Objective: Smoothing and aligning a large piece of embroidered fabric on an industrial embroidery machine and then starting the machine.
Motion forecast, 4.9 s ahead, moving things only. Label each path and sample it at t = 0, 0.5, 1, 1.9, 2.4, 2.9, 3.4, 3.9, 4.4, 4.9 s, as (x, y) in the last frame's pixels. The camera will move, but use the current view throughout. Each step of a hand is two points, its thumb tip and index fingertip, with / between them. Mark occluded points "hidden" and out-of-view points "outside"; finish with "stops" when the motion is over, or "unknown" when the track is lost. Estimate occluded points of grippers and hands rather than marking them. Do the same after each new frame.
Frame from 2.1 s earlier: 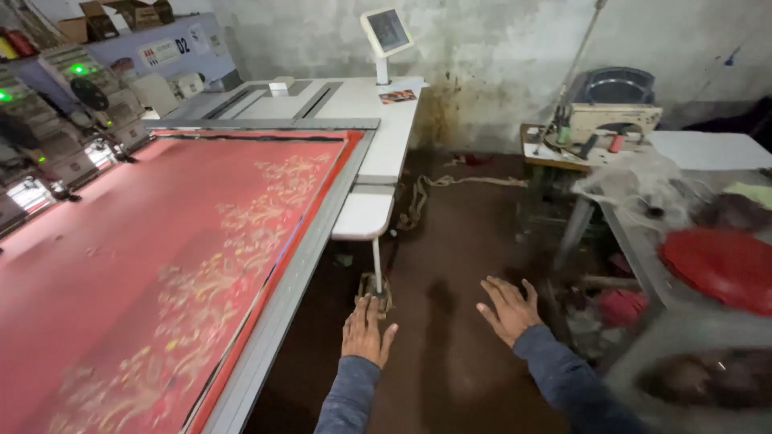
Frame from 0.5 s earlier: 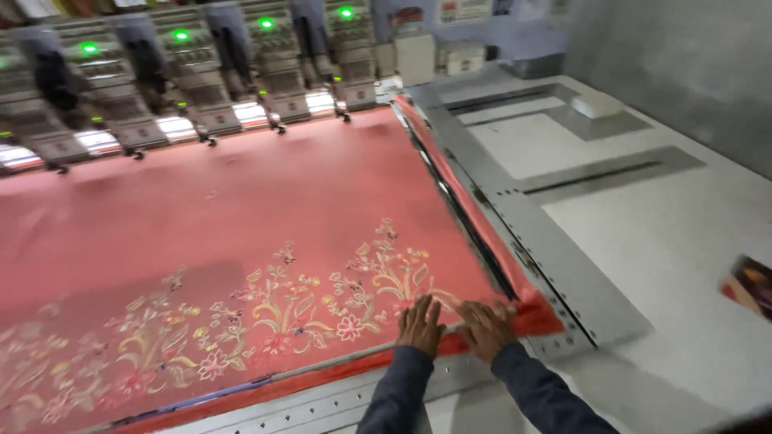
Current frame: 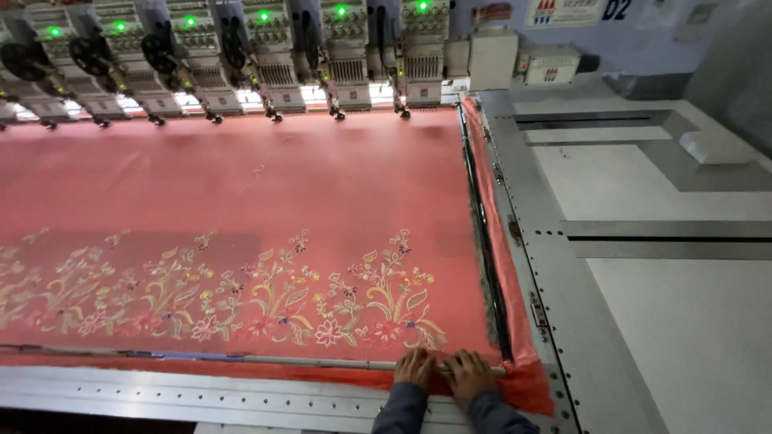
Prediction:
grey fabric clamp strip: (449, 366) (455, 370) (460, 373) (446, 385) (454, 407) (461, 400) stops
grey fabric clamp strip: (320, 360) (320, 360) (320, 360) (320, 360) (320, 360) (338, 363) (337, 362) (333, 362) (338, 359) (331, 363)
left hand: (433, 365)/(434, 356) (431, 363)/(428, 352) (435, 365)/(433, 357) (432, 383)/(428, 378) (369, 369)/(364, 357) (345, 361)/(339, 349) (369, 364)/(356, 346) (361, 360)/(358, 347) (358, 362)/(360, 343) (351, 363)/(351, 356)
right hand: (445, 374)/(445, 359) (446, 371)/(462, 361) (450, 371)/(462, 361) (446, 387)/(450, 379) (453, 420)/(460, 395) (358, 368)/(369, 346) (373, 364)/(384, 346) (375, 365)/(392, 346) (372, 364)/(380, 349) (359, 360)/(369, 358)

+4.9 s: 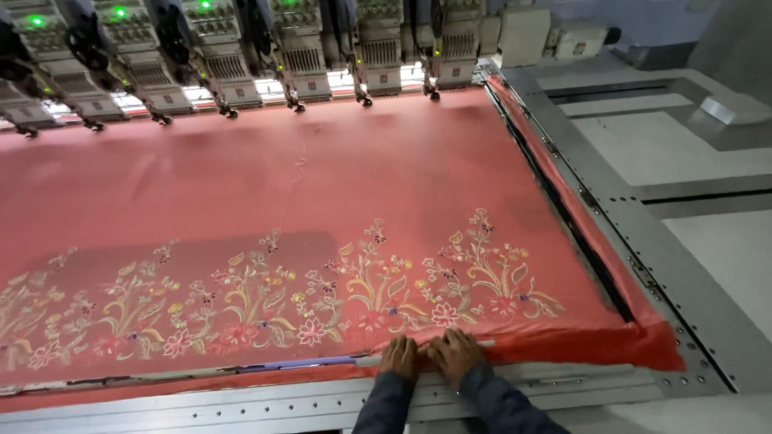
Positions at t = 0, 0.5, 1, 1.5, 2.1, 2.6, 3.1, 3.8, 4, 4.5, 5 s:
grey fabric clamp strip: (428, 352) (447, 395) (405, 400) (405, 400) hidden hidden hidden hidden hidden hidden hidden
lavender fabric clamp strip: (296, 363) (296, 363) (338, 358) (351, 355) (283, 393) (305, 388) stops
chipped white fabric clamp strip: (175, 375) (175, 375) (175, 375) (175, 375) (175, 375) (226, 370) (255, 363) (231, 408) (244, 401) stops
chipped white fabric clamp strip: (66, 385) (66, 385) (66, 385) (66, 385) (66, 385) (66, 385) (66, 385) (66, 385) (84, 377) (92, 372) (117, 373)
left hand: (413, 354)/(412, 347) (335, 362)/(339, 350) (353, 364)/(339, 347) (349, 354)/(349, 346) (296, 367)/(293, 358) (270, 373)/(264, 361) (295, 362)/(283, 350) (191, 374)/(198, 365) stops
right hand: (428, 349)/(434, 345) (433, 407)/(437, 378) (361, 361)/(376, 348) (384, 353)/(383, 349) (311, 403)/(333, 388) (270, 378)/(290, 359) (287, 363)/(305, 350) (262, 416)/(287, 394) (209, 386)/(227, 373) (233, 367)/(245, 357) (196, 378)/(208, 355)

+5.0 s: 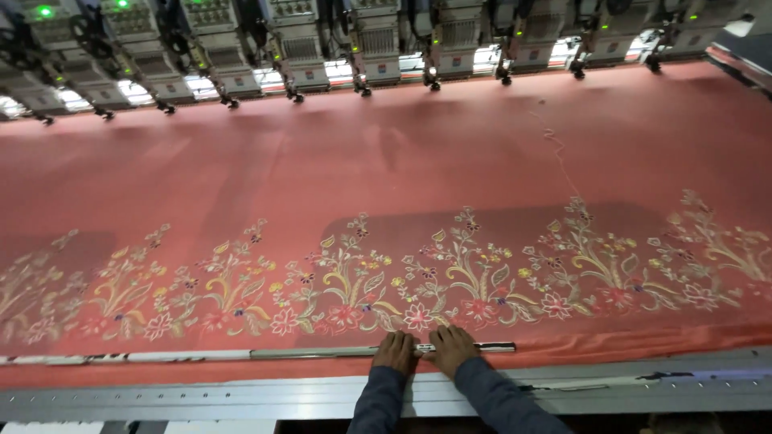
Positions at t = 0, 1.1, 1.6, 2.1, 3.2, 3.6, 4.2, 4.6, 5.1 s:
chipped white fabric clamp strip: (449, 347) (428, 383) (437, 384) (437, 384) (437, 384) (437, 384) (437, 384) hidden hidden
grey-green fabric clamp strip: (314, 352) (332, 348) (345, 350) (296, 353) (325, 384) stops
white fabric clamp strip: (187, 356) (187, 356) (187, 356) (187, 356) (245, 351) (258, 349) (210, 375) (194, 392) (194, 392)
chipped white fabric clamp strip: (70, 359) (70, 359) (70, 359) (70, 359) (70, 359) (70, 359) (70, 359) (98, 353) (137, 353)
left hand: (412, 348)/(412, 338) (395, 353)/(385, 339) (403, 350)/(395, 340) (356, 352)/(352, 355) (302, 358)/(287, 345) (303, 355)/(291, 346) (222, 338)/(225, 335) (202, 358)/(199, 347) (236, 355)/(226, 345)
right hand: (422, 356)/(432, 334) (435, 392)/(437, 364) (412, 355)/(418, 339) (366, 364)/(363, 355) (296, 358)/(319, 339) (301, 357)/(321, 339) (268, 380)/(275, 366) (235, 384)/(253, 364) (231, 357)/(246, 344)

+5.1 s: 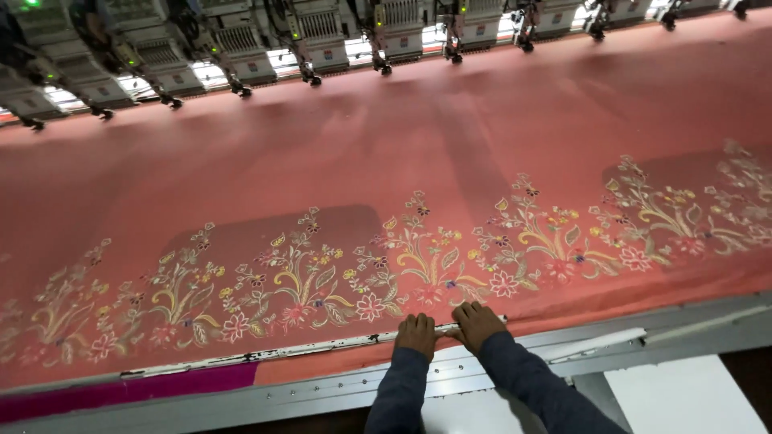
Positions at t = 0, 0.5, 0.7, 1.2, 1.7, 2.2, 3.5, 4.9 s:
chipped white fabric clamp strip: (442, 329) (427, 345) (433, 364) (457, 357) (457, 357) (457, 357) (457, 357) hidden
chipped white fabric clamp strip: (314, 348) (314, 348) (314, 348) (341, 348) (360, 343) (324, 355) (415, 367) (415, 367)
chipped white fabric clamp strip: (187, 366) (187, 366) (187, 366) (187, 366) (187, 366) (187, 366) (160, 365) outside
grey fabric clamp strip: hidden hidden hidden hidden hidden hidden (182, 366) (291, 344)
left hand: (443, 331)/(427, 323) (394, 329)/(389, 338) (367, 345)/(361, 343) (360, 353)/(357, 342) (379, 346)/(365, 336) (303, 326)/(309, 327) (289, 351)/(288, 339) (288, 347)/(282, 339)
right hand: (447, 332)/(456, 318) (432, 347)/(437, 342) (444, 372)/(449, 362) (362, 361)/(373, 343) (373, 350)/(382, 331) (339, 359)/(344, 348) (306, 352)/(314, 331) (287, 357)/(296, 335)

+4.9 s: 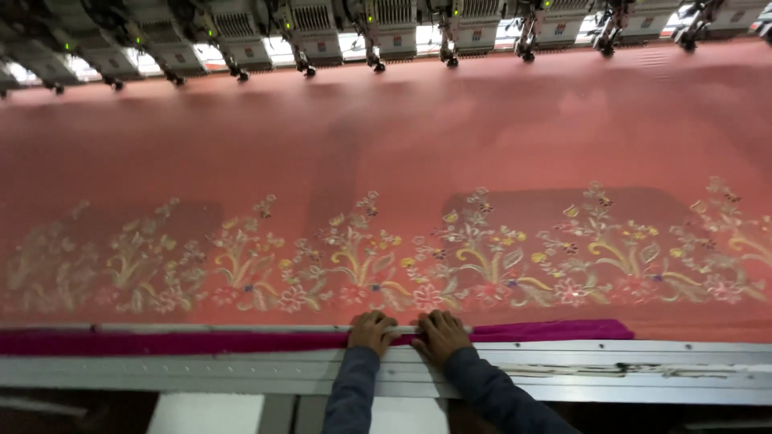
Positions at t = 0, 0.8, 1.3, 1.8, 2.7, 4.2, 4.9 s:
grey fabric clamp strip: (408, 329) (447, 332) (408, 364) (494, 382) (628, 379) (628, 379) hidden
grey fabric clamp strip: (277, 328) (277, 328) (277, 328) (277, 328) (454, 317) (534, 406) (534, 406)
grey fabric clamp strip: hidden hidden hidden (231, 329) (231, 329) (421, 329) (387, 389)
left hand: (403, 332)/(395, 323) (431, 325)/(430, 321) (404, 337)/(397, 344) (382, 335)/(381, 326) (446, 313)/(438, 314) (415, 327)/(413, 319) (344, 360)/(345, 352)
right hand: (411, 342)/(419, 321) (466, 329)/(462, 327) (413, 368)/(418, 355) (433, 360)/(439, 344) (466, 320)/(475, 321) (454, 330)/(444, 320) (407, 406)/(419, 375)

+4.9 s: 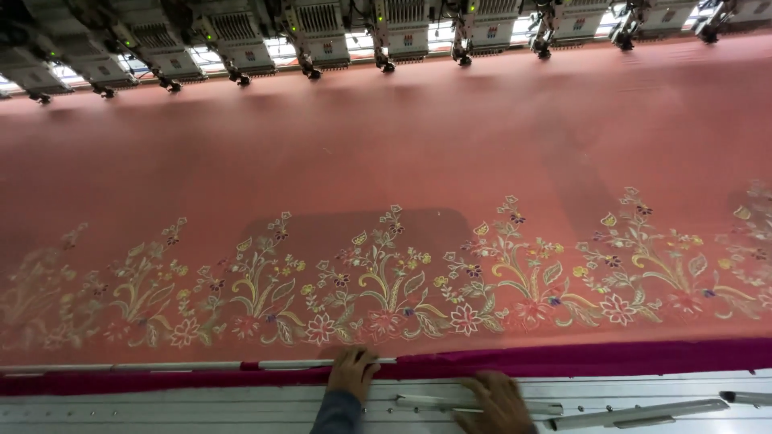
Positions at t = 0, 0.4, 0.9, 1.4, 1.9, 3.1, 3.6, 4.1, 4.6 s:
grey fabric clamp strip: (476, 405) (537, 422) (537, 422) (537, 422) (537, 422) hidden hidden hidden hidden
grey fabric clamp strip: (328, 363) (370, 356) (417, 352) (424, 352) (445, 402) (533, 373) hidden hidden hidden
grey fabric clamp strip: hidden hidden (261, 363) (261, 363) (261, 363) (342, 343) (347, 325) (316, 360) (340, 390)
left hand: (376, 363)/(376, 356) (362, 352)/(359, 350) (391, 354)/(383, 343) (386, 342)/(393, 341) (318, 355)/(319, 349) (379, 340)/(366, 327) (359, 320)/(362, 313) (366, 322)/(354, 316) (303, 339)/(303, 325)
right hand: (450, 410)/(462, 379) (383, 369)/(395, 347) (396, 356)/(411, 335) (402, 349)/(414, 346) (406, 410)/(422, 375) (386, 342)/(392, 317) (388, 325)/(381, 309) (366, 357)/(378, 346) (382, 358)/(397, 348)

